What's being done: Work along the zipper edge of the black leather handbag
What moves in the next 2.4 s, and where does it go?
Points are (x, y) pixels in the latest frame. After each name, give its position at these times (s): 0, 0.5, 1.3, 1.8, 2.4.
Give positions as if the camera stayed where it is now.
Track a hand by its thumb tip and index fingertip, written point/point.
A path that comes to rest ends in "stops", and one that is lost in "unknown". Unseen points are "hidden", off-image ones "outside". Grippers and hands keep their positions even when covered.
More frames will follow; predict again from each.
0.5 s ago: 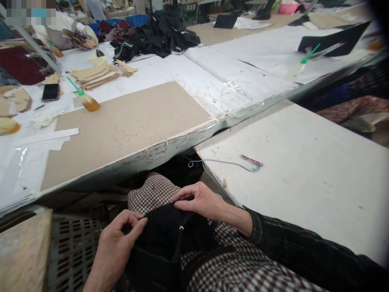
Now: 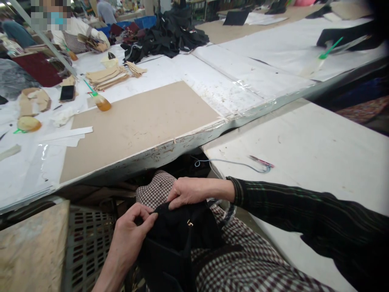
black leather handbag: (176, 242) (177, 245) (178, 249) (178, 247) (179, 251)
right hand: (172, 208)/(181, 208) (170, 209)/(171, 213) (158, 221)/(167, 211) (157, 197)/(164, 203) (162, 219)/(171, 215)

